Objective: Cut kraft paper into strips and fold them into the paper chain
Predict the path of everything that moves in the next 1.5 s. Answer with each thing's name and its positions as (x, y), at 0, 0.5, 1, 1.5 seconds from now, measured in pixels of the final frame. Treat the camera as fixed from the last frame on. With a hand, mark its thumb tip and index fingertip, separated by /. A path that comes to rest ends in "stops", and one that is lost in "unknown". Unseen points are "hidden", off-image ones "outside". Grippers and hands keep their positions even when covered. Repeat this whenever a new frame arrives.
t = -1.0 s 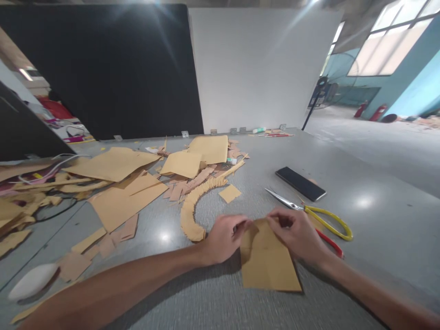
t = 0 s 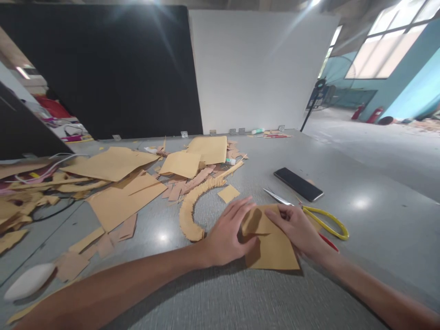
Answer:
kraft paper sheet: (273, 242) (269, 243) (262, 244) (263, 245)
left hand: (257, 238)/(256, 206) (240, 208)/(239, 222) (237, 204)/(233, 217) (238, 204)/(230, 218)
right hand: (264, 210)/(268, 221) (266, 208)/(264, 223) (260, 219)/(260, 228) (305, 218)/(307, 223)

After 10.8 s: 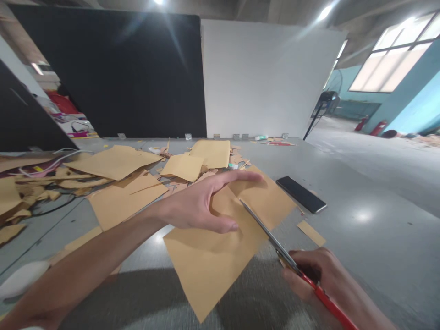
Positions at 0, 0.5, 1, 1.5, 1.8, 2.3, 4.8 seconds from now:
kraft paper sheet: (217, 252) (215, 253) (213, 239) (217, 245) (216, 251) (218, 250) (220, 253)
left hand: (244, 231)/(266, 183) (243, 231)/(265, 180) (237, 216)/(255, 169) (239, 224)/(260, 176) (240, 229)/(263, 181) (239, 229)/(267, 183) (247, 220)/(267, 185)

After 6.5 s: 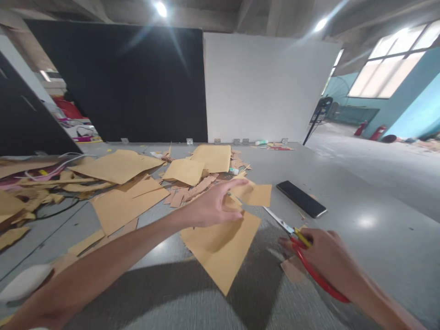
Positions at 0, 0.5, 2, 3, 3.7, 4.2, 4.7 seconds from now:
kraft paper sheet: (221, 246) (227, 293) stops
red and yellow scissors: (296, 235) (300, 224) (296, 220) stops
short kraft paper strip: (253, 194) (235, 204) (249, 215) (258, 224) (257, 227) (263, 229) (263, 229)
left hand: (246, 218)/(253, 184) (239, 211)/(237, 198) (236, 220)/(236, 189) (250, 218)/(255, 219) (255, 225)/(257, 234) (257, 225)/(257, 236) (260, 231)/(261, 235)
right hand: (286, 239)/(302, 256) (298, 229)/(306, 236) (274, 229)/(271, 216) (260, 227)/(264, 243) (259, 227)/(263, 245) (260, 226)/(261, 226) (261, 226)/(261, 225)

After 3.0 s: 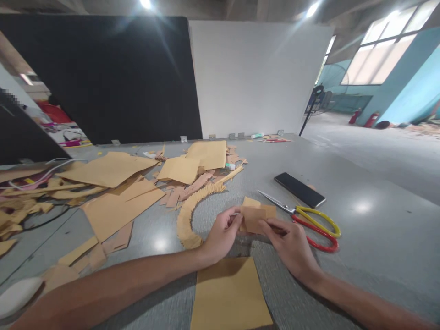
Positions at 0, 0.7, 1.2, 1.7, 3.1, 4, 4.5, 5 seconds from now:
left hand: (248, 213)/(253, 214) (254, 220)/(256, 229) (255, 220)/(257, 231) (259, 226)/(261, 229) (260, 226)/(263, 224) (253, 220)/(256, 234) (251, 216)/(258, 227) (251, 216)/(259, 226)
right hand: (259, 222)/(264, 238) (258, 222)/(263, 239) (259, 221)/(260, 220) (260, 220)/(260, 220) (260, 218)/(261, 218) (260, 219)/(260, 222) (256, 221)/(258, 229) (257, 221)/(258, 233)

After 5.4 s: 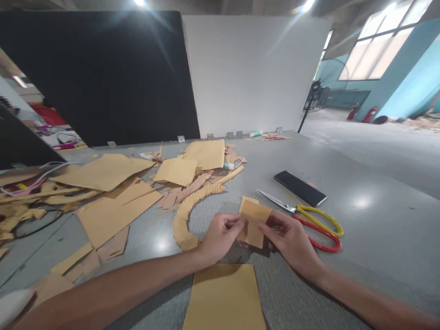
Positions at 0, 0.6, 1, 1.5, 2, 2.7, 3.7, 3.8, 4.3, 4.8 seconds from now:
short kraft paper strip: (255, 222) (254, 236) (253, 236) (252, 236) (252, 237) (251, 240) (254, 230) (255, 229) (254, 227) (253, 220)
left hand: (251, 218)/(259, 229) (254, 223)/(261, 237) (253, 223)/(261, 232) (253, 224)/(260, 232) (254, 224)/(259, 236) (253, 220)/(246, 241) (259, 228)/(262, 230) stops
right hand: (258, 225)/(253, 220) (261, 232)/(249, 225) (264, 237)/(248, 223) (264, 238)/(246, 225) (255, 228)/(251, 228) (255, 230)/(254, 238) (259, 224)/(265, 241) (259, 223)/(266, 241) (261, 221)/(258, 220) (258, 229)/(253, 219)

